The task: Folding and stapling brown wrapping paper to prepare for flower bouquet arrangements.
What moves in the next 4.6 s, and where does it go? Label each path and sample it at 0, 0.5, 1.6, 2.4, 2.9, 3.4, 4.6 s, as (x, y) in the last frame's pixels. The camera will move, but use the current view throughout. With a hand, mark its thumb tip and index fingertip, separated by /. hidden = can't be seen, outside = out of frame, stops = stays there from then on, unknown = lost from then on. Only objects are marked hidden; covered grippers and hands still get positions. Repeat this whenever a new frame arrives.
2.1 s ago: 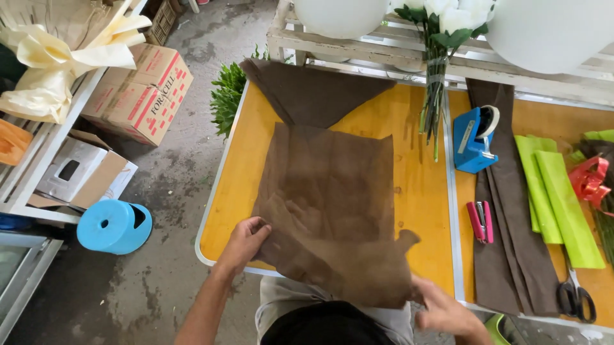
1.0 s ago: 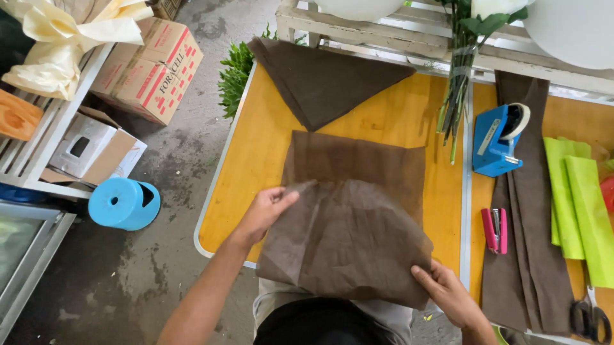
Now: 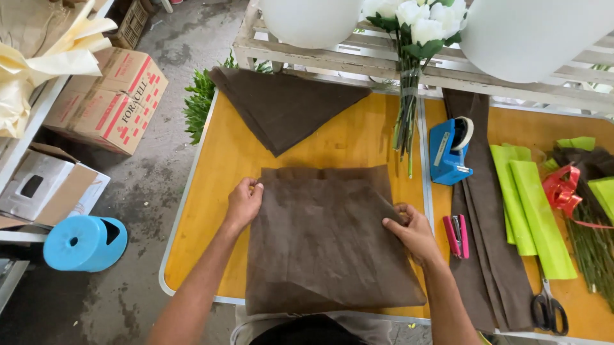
brown wrapping paper sheet: (329, 240) (330, 238) (328, 226) stops
left hand: (260, 185)/(258, 184) (259, 188)/(259, 187) (265, 170)/(255, 170) (343, 203)/(331, 174) (342, 202)/(333, 173) (341, 202)/(333, 172) (329, 196)/(332, 173)
right hand: (383, 221)/(391, 209) (392, 196)/(391, 184) (389, 191)/(388, 188) (395, 191)/(393, 189) (399, 228)/(405, 209) (392, 288)/(402, 259) (325, 193)/(326, 177)

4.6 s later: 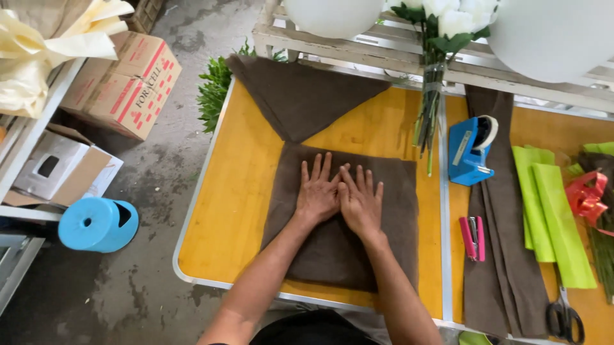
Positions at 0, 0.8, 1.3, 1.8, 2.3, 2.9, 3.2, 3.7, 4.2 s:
brown wrapping paper sheet: (343, 218) (340, 214) (341, 212) (344, 240) (345, 229) (346, 222) (346, 223) (347, 222) (347, 213)
left hand: (344, 188)/(348, 165) (366, 241)/(352, 206) (271, 232)/(262, 208) (334, 242)/(320, 212) (336, 210)/(330, 185) (337, 205)/(331, 178) (321, 198)/(316, 173) (329, 210)/(316, 183) outside/(344, 311)
right hand: (341, 185)/(342, 169) (350, 190)/(356, 173) (349, 188)/(358, 172) (355, 232)/(373, 211) (334, 189)/(327, 170) (323, 192)/(326, 172) (382, 201)/(385, 182) (361, 216)/(360, 195) (345, 208)/(346, 187)

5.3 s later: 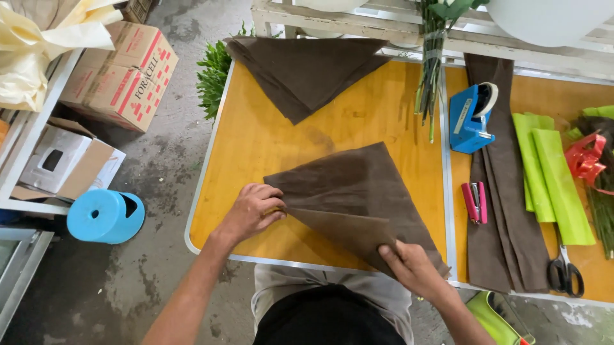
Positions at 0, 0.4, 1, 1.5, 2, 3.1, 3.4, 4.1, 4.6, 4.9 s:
left hand: (284, 215)/(281, 209) (289, 195)/(280, 199) (279, 196)/(268, 199) (327, 170)/(313, 173) (326, 168)/(324, 162) (330, 176)/(322, 167) (293, 198)/(285, 189) (269, 201)/(260, 206) (265, 199)/(255, 206) (262, 197)/(255, 202)
right hand: (382, 249)/(393, 261) (415, 275)/(415, 259) (431, 247)/(430, 249) (435, 241)/(436, 227) (430, 246)/(433, 240) (384, 174)/(388, 174) (386, 175)/(388, 176) (384, 176)/(388, 175) (381, 174)/(386, 176) (379, 172)/(385, 180)

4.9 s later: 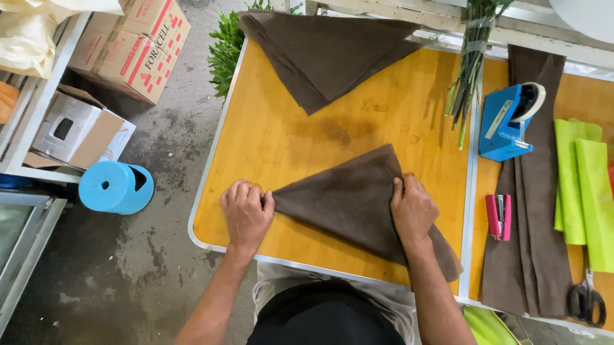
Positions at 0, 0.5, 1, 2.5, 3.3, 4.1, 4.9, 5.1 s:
brown wrapping paper sheet: (360, 204) (365, 202) (364, 199) (367, 160) stops
left hand: (269, 194)/(261, 200) (374, 217)/(363, 186) (368, 213)/(356, 179) (361, 181)/(362, 146) (273, 160)/(264, 132) (337, 167)/(323, 138) (328, 163)/(313, 135) (329, 164)/(314, 136)
right hand: (396, 178)/(401, 187) (395, 178)/(403, 187) (397, 173)/(405, 180) (367, 159)/(376, 141) (412, 173)/(418, 155) (411, 173)/(419, 156) (357, 124)/(361, 105) (371, 111)/(379, 92)

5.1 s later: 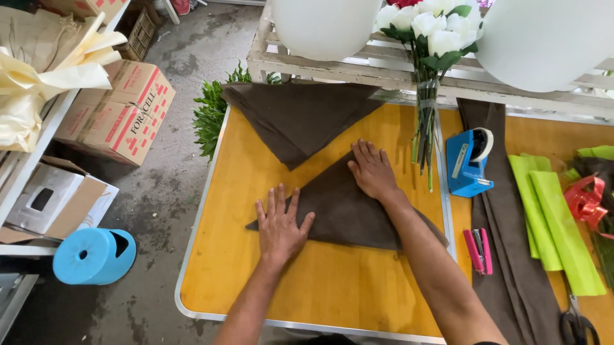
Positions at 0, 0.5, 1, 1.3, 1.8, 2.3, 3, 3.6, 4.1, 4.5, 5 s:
brown wrapping paper sheet: (347, 209) (353, 207) (354, 209) (365, 225) (355, 249) (353, 254) (347, 250) (344, 247) (339, 249) (340, 250) (350, 254)
pink stapler: (479, 251) (479, 251) (479, 251) (479, 251) (479, 251) (479, 251) (475, 240) (408, 223) (399, 220) (390, 194) (379, 184)
left hand: (314, 214)/(298, 189) (316, 214)/(302, 188) (317, 215)/(301, 189) (279, 213)/(252, 215) (307, 202)/(277, 189) (322, 191)/(314, 194) (334, 189)/(325, 188) (342, 191)/(332, 191) (340, 192)/(332, 192) (342, 193)/(333, 194) (342, 195)/(334, 199)
right hand: (348, 162)/(352, 144) (331, 192)/(326, 174) (345, 217)/(338, 197) (355, 227)/(356, 208) (338, 265)/(355, 239) (351, 282)/(360, 257) (463, 242)/(484, 239) (399, 231)/(412, 211) (432, 211)/(407, 207) (388, 203)/(402, 180) (364, 198)/(384, 165)

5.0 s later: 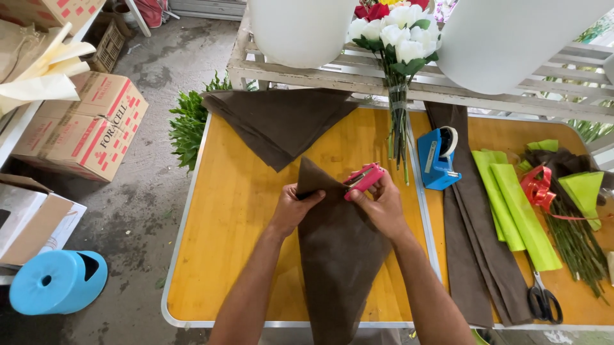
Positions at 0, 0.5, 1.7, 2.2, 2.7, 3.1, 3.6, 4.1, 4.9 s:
brown wrapping paper sheet: (341, 249) (341, 247) (313, 222) (309, 236) (317, 246) (332, 248) (325, 241) (313, 254) (312, 211)
pink stapler: (364, 180) (358, 188) (421, 233) (421, 233) (421, 233) (421, 233) (421, 233) (421, 233) (430, 224)
left hand: (330, 193)/(322, 197) (336, 197)/(328, 199) (294, 235)/(287, 234) (319, 265)/(311, 258) (330, 287)/(329, 292) (313, 224)/(292, 182) (309, 233)/(304, 227) (294, 254)/(288, 246) (290, 216)/(308, 203)
right hand: (351, 194)/(367, 163) (345, 198)/(352, 183) (311, 291)/(311, 265) (365, 280)/(373, 258) (358, 261)/(354, 236) (386, 260)/(375, 240) (381, 270)/(378, 252) (406, 257)/(413, 238) (419, 234)/(442, 219)

